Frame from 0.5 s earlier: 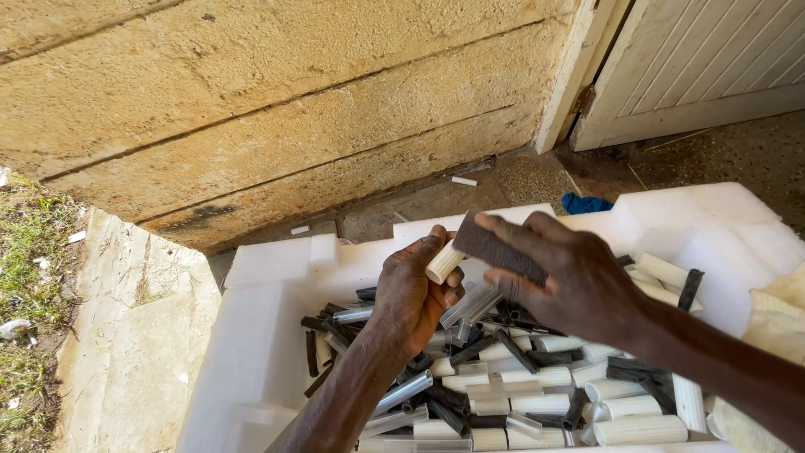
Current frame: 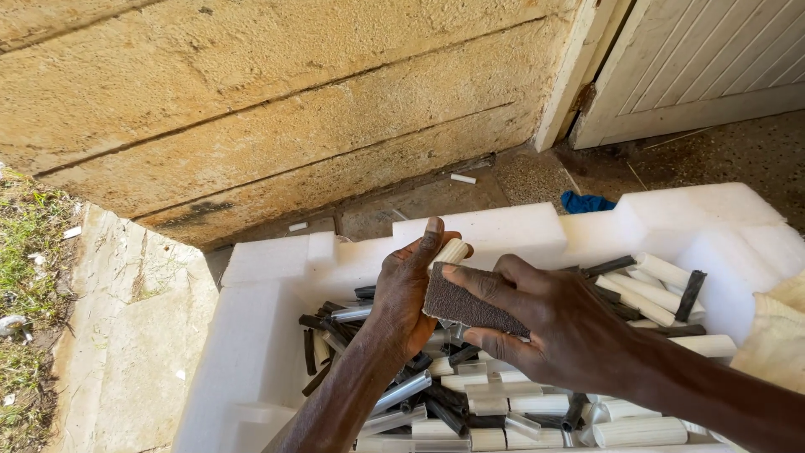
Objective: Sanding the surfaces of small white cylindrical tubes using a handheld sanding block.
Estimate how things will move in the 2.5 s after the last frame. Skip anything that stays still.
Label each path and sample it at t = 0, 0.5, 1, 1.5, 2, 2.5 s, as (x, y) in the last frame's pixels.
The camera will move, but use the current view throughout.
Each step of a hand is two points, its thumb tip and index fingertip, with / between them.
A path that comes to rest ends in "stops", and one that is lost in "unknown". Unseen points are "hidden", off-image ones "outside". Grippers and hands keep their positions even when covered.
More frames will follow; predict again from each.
dark brown sanding block: (477, 301) (497, 262) (500, 261) (474, 307) (507, 248) (482, 297)
left hand: (436, 222)/(458, 243) (443, 237)/(460, 239) (434, 222)/(456, 242) (439, 225)/(461, 245) stops
right hand: (476, 327)/(454, 256) (491, 298)/(474, 232) (491, 292)/(478, 223) (475, 336)/(451, 269) (497, 288)/(482, 221) (480, 327)/(460, 255)

